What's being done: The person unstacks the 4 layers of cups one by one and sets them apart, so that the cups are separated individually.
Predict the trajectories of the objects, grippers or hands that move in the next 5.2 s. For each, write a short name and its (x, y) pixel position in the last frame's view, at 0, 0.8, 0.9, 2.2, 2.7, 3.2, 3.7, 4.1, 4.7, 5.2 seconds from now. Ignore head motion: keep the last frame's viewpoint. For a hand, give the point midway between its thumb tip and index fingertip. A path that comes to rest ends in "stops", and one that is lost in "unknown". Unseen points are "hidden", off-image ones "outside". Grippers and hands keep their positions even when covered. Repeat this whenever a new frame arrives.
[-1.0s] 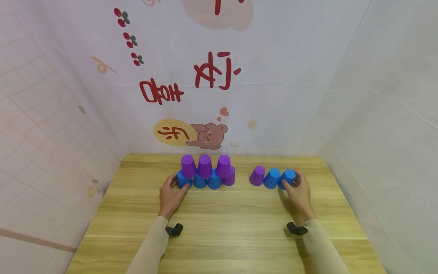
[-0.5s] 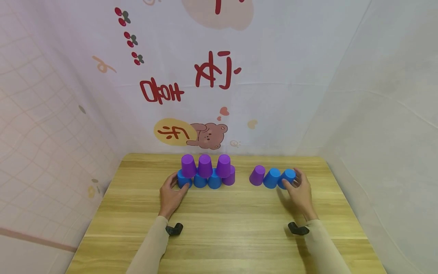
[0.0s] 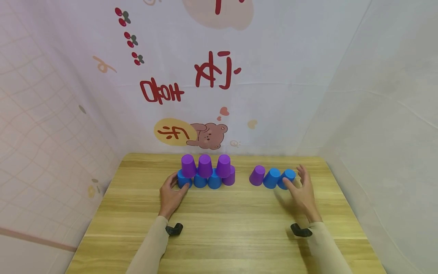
right hand: (294, 172) (290, 164) (287, 163) (246, 159) (228, 160) (223, 162) stops

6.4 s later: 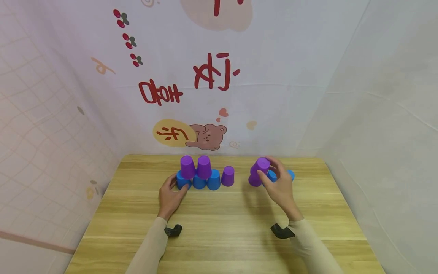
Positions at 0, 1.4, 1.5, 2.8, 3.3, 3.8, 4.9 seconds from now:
purple plastic cup: (260, 168) (302, 165) (303, 165) (305, 174) (302, 179) stops
right hand: (263, 166) (308, 161) (309, 161) (311, 171) (307, 175) stops

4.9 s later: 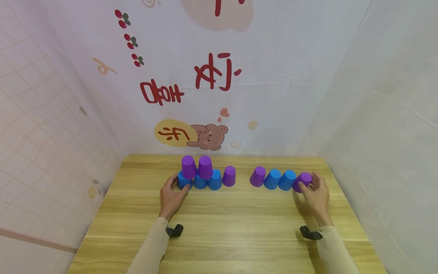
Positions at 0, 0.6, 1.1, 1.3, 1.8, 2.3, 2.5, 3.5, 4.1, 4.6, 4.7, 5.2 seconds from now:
right hand: (308, 179) (312, 174) (303, 169) (295, 167) (265, 160) (237, 163) (226, 165) (205, 163) stops

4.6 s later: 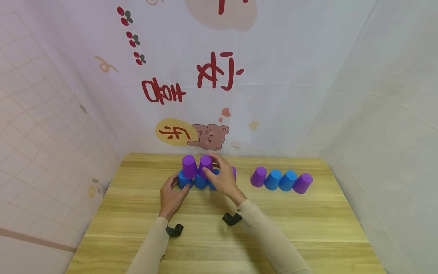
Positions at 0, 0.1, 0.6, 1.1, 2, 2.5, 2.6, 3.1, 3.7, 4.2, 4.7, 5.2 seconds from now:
purple plastic cup: (206, 166) (206, 166) (208, 167) (213, 166) (240, 170) (256, 175) (258, 176) (260, 183) (259, 188) stops
right hand: (204, 163) (205, 163) (207, 162) (214, 162) (242, 167) (260, 172) (261, 173) (263, 180) (261, 186) stops

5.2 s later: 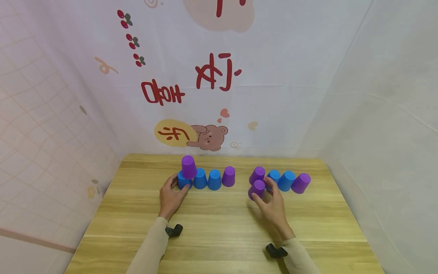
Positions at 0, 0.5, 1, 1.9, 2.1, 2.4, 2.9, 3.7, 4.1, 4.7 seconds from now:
right hand: (260, 188) (262, 184) (255, 176) (234, 168) (228, 167) (222, 166) (215, 163) (204, 162) (195, 163) (187, 162)

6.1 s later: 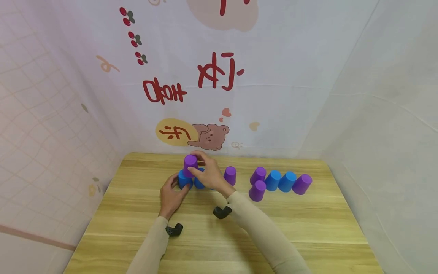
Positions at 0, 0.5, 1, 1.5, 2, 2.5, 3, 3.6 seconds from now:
purple plastic cup: (191, 165) (199, 165) (209, 167) (224, 167) (240, 166) (253, 168) (266, 170) (277, 173)
right hand: (188, 162) (197, 162) (208, 164) (224, 163) (242, 164) (257, 165) (271, 168) (282, 169)

